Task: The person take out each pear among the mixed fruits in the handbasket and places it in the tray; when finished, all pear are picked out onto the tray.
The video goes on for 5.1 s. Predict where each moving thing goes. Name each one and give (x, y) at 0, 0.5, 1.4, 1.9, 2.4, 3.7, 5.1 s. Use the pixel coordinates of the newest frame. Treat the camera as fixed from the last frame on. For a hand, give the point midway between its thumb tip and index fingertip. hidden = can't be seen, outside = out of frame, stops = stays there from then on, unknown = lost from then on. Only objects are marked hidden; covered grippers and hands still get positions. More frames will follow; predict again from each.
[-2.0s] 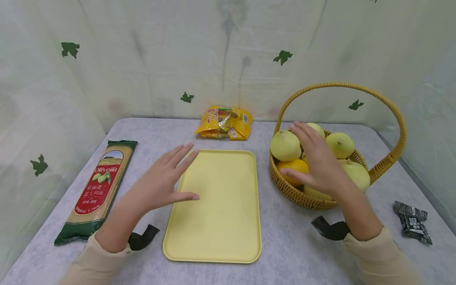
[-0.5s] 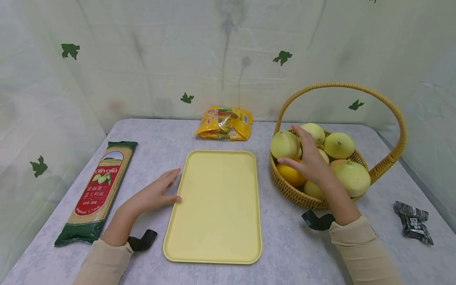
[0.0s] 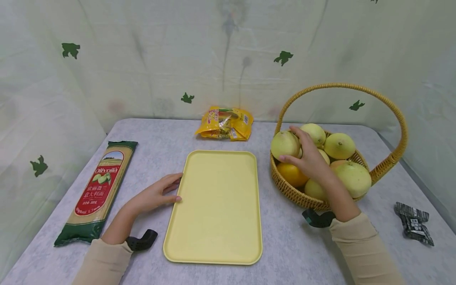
pale green pear: (285, 146) (284, 146) (223, 157) (212, 157) stops
right hand: (278, 141) (276, 142) (216, 153) (206, 152) (207, 146) (323, 167) (341, 172)

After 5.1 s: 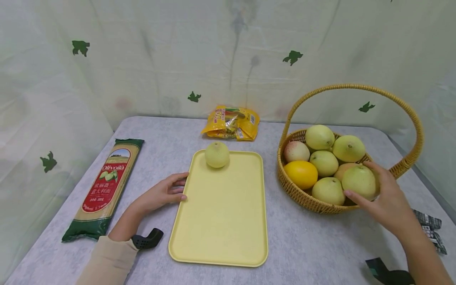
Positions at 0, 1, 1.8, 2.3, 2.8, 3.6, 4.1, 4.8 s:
pale green pear: (359, 183) (318, 154) (244, 153) stops
right hand: (350, 176) (312, 153) (236, 146) (233, 150) (239, 146) (324, 146) (337, 142) (337, 142)

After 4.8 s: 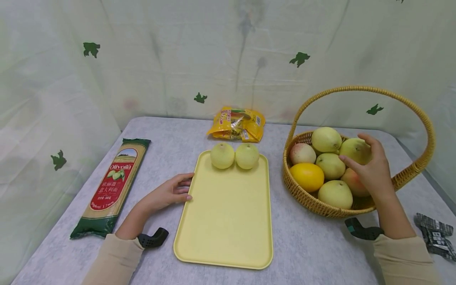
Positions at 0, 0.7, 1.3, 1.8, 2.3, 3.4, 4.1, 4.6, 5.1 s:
pale green pear: (355, 152) (354, 152) (354, 152) (353, 148) (281, 147) (224, 179) stops
right hand: (344, 145) (345, 146) (346, 146) (343, 141) (272, 142) (214, 172) (246, 168) (312, 145) (324, 134)

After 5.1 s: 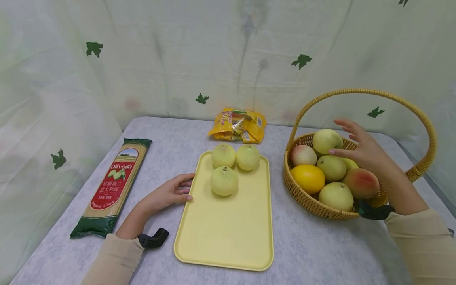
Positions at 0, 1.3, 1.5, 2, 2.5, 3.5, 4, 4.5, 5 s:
pale green pear: (327, 142) (326, 143) (326, 142) (330, 139) (311, 143) (252, 181) stops
right hand: (325, 136) (318, 141) (318, 141) (320, 133) (302, 136) (243, 172) (265, 166) (315, 152) (322, 154)

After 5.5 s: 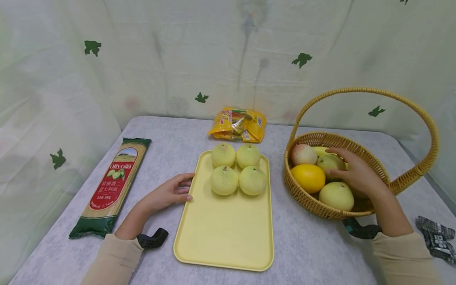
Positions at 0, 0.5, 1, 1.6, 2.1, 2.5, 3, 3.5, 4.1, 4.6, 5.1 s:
pale green pear: (330, 167) (329, 166) (331, 163) (315, 157) (254, 199) (236, 216) (224, 218) (219, 220) stops
right hand: (319, 160) (318, 164) (322, 158) (311, 154) (248, 194) (229, 210) (217, 214) (213, 214) (290, 191) (333, 183) (332, 184)

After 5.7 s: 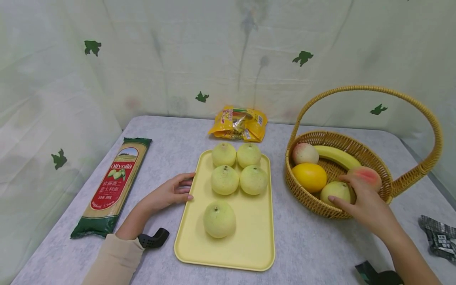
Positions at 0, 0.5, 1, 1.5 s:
pale green pear: (337, 196) (340, 194) (312, 191) (263, 217)
right hand: (326, 187) (328, 186) (304, 188) (253, 214)

